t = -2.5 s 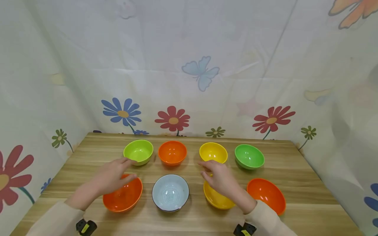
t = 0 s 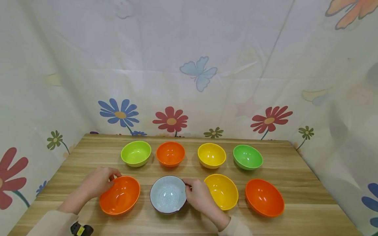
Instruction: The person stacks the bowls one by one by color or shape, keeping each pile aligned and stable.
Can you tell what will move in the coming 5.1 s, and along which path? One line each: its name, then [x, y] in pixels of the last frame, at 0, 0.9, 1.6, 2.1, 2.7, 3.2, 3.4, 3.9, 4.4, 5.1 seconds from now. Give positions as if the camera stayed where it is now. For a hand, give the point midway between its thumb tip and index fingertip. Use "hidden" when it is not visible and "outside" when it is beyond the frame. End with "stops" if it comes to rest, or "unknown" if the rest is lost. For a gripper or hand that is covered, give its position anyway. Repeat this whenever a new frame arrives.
large orange plastic bowl: [120, 195] [122, 191] [136, 181] [158, 179] [167, 189] [167, 192] stops
left hand: [123, 179] [125, 174] [141, 163] [161, 160] [170, 169] [171, 173] stops

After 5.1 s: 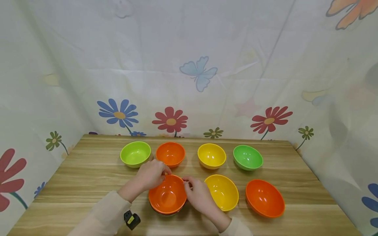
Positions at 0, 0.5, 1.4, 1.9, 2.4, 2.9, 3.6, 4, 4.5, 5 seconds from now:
left hand: [171, 175] [171, 174] [171, 174] [163, 175] [160, 178] [156, 182] stops

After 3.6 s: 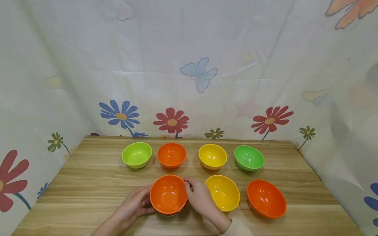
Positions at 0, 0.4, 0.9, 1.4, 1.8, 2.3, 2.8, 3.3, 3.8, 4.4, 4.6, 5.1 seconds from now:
right hand: [186, 180] [186, 179] [186, 180] [185, 179] [187, 177] [187, 182] [201, 180] [216, 175] [225, 175] [230, 178] stops

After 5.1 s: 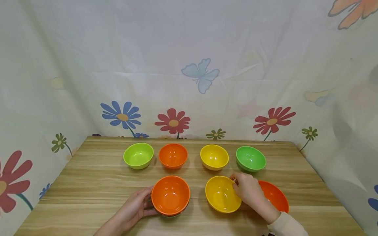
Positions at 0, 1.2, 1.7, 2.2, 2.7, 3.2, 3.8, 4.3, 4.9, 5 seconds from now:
large yellow plastic bowl: [223, 194] [223, 194] [220, 192] [216, 185] [209, 177] [198, 170] [182, 173] [174, 183] [172, 190] [172, 191]
right hand: [233, 180] [233, 179] [229, 175] [225, 168] [218, 160] [207, 154] [192, 156] [185, 163] [182, 169] [182, 170]

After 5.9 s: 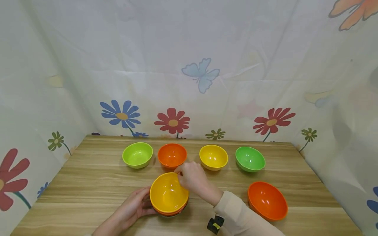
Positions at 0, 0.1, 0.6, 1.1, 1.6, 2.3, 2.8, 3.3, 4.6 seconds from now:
right hand: [180, 172] [180, 172] [179, 172] [179, 171] [179, 171] [179, 172] [179, 173] [180, 173] [225, 179]

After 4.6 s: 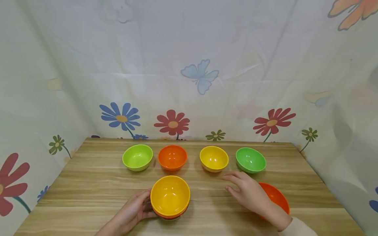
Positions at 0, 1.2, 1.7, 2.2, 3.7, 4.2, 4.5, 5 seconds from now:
large orange plastic bowl: [269, 201] [269, 201] [269, 201] [270, 202] [269, 201] [264, 198] [259, 193] [245, 184]
right hand: [225, 181] [262, 182] [274, 186] [278, 188] [278, 187] [273, 184] [267, 178] [253, 169]

